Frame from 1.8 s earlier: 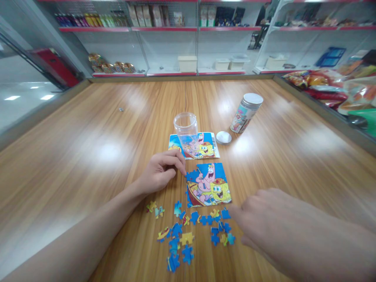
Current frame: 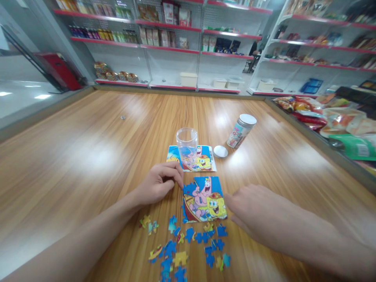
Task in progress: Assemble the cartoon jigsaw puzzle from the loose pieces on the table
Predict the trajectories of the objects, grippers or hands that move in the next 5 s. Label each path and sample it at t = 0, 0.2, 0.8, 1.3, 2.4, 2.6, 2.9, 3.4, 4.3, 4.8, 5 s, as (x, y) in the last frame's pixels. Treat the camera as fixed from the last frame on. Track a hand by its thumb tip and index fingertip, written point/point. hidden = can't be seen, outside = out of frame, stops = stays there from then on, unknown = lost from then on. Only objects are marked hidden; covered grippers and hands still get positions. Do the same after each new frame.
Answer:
left hand: (174, 183)/(183, 191) (176, 181)/(183, 190) (176, 180)/(184, 190) (185, 198)/(193, 199) (156, 242)/(160, 264) outside outside (182, 274)/outside (161, 214)/(158, 212) (167, 213)/(170, 218) (166, 237)/(165, 232)
right hand: (241, 210)/(237, 219) (242, 221)/(239, 235) (211, 175)/(221, 187) (212, 176)/(220, 186) (210, 177)/(218, 187) (210, 177)/(218, 187) (209, 177)/(217, 186) (210, 177)/(221, 187) stops

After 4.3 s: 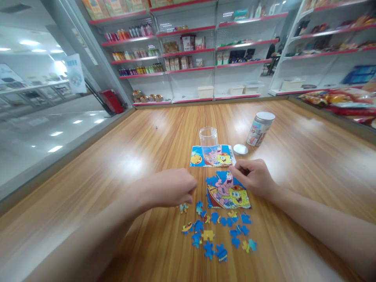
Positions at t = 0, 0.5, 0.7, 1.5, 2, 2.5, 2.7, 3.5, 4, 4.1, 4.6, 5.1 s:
left hand: (189, 199)/(186, 198) (194, 200)/(197, 204) (194, 219)/(193, 214) (191, 207)/(195, 211) (192, 210)/(201, 218) (191, 208)/(199, 219) (196, 207)/(202, 217) (204, 199)/(226, 206) (204, 199)/(221, 208) (206, 199)/(222, 208) (205, 199)/(221, 208) (205, 199)/(218, 209)
right hand: (231, 169)/(243, 179) (231, 169)/(242, 179) (232, 169)/(244, 180) (231, 169)/(241, 179) (231, 168)/(242, 179) (231, 168)/(241, 178) (231, 170)/(240, 179) (240, 204)/(242, 203) (250, 235)/(246, 220) (246, 236)/(248, 219) (246, 217)/(238, 213) (243, 215)/(237, 209)

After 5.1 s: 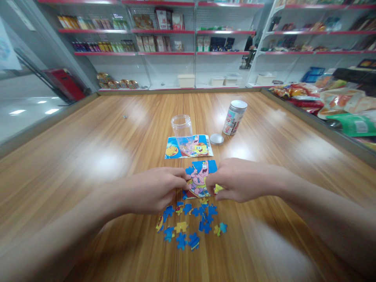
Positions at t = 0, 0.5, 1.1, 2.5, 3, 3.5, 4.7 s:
plain blue edge puzzle piece: (213, 210) (213, 210) hidden hidden (216, 226) (230, 209) hidden
left hand: (179, 192)/(192, 199) (177, 193)/(192, 199) (177, 193)/(192, 199) (171, 198)/(187, 204) (172, 198)/(191, 202) (177, 197)/(194, 200) (173, 201)/(194, 200)
right hand: (216, 202)/(211, 196) (218, 216)/(215, 207) (217, 203)/(208, 201) unknown

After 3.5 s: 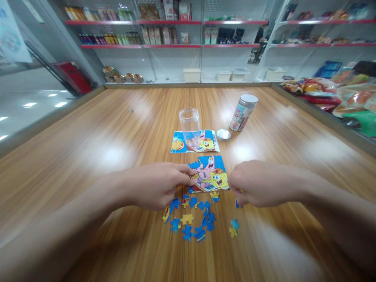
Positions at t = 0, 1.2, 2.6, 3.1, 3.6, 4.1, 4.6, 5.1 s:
blue puzzle piece with thin stripe: (200, 233) (198, 237) (198, 232) (204, 242) (201, 247) (199, 240) (204, 239) (205, 251)
left hand: (183, 190)/(200, 193) (180, 193)/(200, 194) stops
right hand: (241, 199)/(246, 198) (205, 240)/(203, 233) (208, 233)/(209, 230) (211, 232)/(210, 229) (209, 246)/(201, 235) (207, 243)/(209, 243) (205, 214)/(209, 224) (213, 256)/(209, 245)

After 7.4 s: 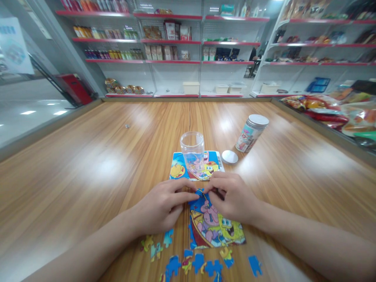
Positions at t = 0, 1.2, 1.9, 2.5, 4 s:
blue and turquoise puzzle piece: (169, 238) (169, 238) (169, 238) (169, 238) (175, 232)
left hand: (181, 201)/(202, 199) (181, 200)/(200, 196) (170, 175)/(173, 170) (157, 174)/(154, 174) (171, 238)/(167, 229)
right hand: (212, 193)/(206, 195) (212, 192)/(203, 193) (224, 178)/(221, 184) (243, 182)/(239, 188) (236, 190)/(233, 195)

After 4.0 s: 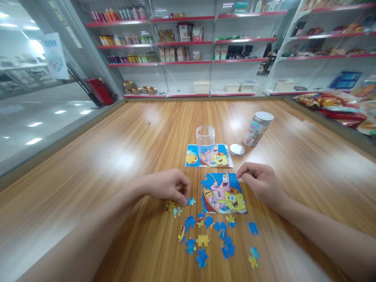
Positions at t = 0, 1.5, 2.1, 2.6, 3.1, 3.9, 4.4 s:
left hand: (187, 207)/(183, 201) (198, 247)/(208, 259) (201, 261)/(202, 256) (201, 257)/(209, 259) (206, 253)/(216, 261) (204, 255)/(211, 259) (214, 254)/(217, 256)

